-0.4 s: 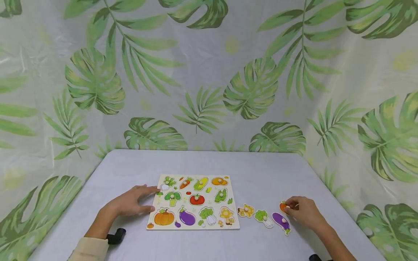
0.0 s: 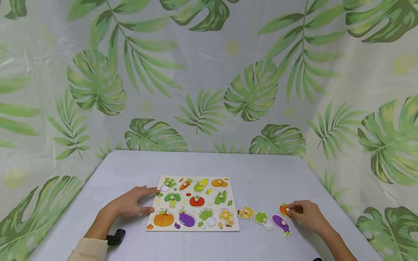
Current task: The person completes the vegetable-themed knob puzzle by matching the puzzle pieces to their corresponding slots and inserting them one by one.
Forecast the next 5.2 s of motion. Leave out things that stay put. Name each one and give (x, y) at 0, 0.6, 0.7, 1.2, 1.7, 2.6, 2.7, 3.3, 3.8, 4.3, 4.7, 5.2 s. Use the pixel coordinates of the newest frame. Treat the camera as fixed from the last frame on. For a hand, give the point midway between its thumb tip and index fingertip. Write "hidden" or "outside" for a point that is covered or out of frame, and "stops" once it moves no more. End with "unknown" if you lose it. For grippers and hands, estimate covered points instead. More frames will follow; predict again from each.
orange pumpkin puzzle piece: (287, 210) (281, 201) (277, 200) (254, 195) (230, 194) (199, 202) (197, 203) (183, 206) (174, 210) (166, 214) (163, 217) (163, 218)
right hand: (288, 209) (282, 201) (279, 199) (256, 194) (233, 194) (203, 200) (200, 201) (185, 204) (176, 208) (169, 212) (165, 215) (165, 217)

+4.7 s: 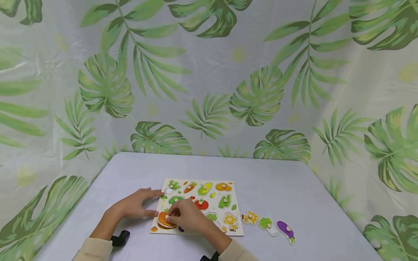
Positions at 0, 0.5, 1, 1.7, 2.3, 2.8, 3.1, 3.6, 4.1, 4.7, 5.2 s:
right hand: (170, 217) (169, 220) (169, 221) (175, 216) (198, 208) (222, 203) (238, 203) (264, 207) (279, 219) (286, 227) (289, 228)

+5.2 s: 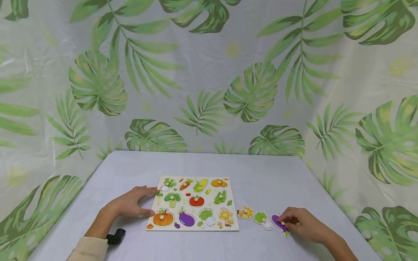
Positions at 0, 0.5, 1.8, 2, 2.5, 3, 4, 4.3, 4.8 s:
purple eggplant puzzle piece: (281, 224) (282, 224) (268, 213) (262, 209) (245, 205) (229, 205) (198, 210) (194, 211) (187, 217)
right hand: (283, 222) (286, 223) (269, 211) (262, 208) (245, 204) (229, 204) (200, 210) (194, 211) (188, 216)

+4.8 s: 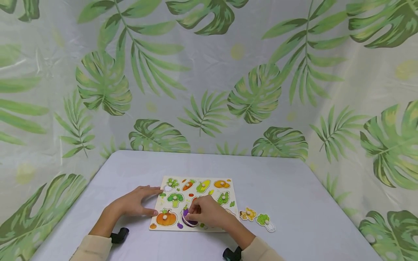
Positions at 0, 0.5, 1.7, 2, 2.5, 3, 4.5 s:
right hand: (191, 216) (189, 217) (189, 217) (194, 213) (204, 210) (221, 205) (262, 214)

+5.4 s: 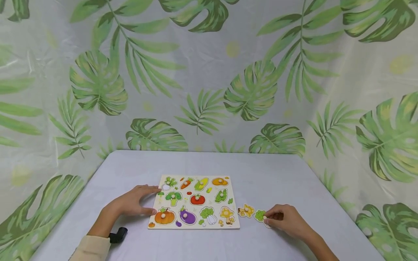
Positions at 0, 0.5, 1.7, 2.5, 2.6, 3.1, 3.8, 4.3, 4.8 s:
green and white cabbage puzzle piece: (264, 218) (264, 219) (251, 205) (229, 204) (227, 205) (214, 210) (209, 215) stops
right hand: (266, 218) (266, 218) (252, 205) (232, 205) (230, 206) (217, 209) (211, 213) stops

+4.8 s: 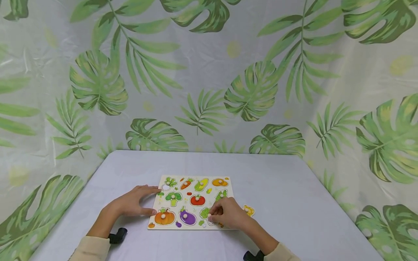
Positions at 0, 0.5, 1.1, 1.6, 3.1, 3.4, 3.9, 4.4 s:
right hand: (211, 216) (213, 215) (224, 210) (237, 209) (249, 209) (251, 208) (252, 207) (245, 205)

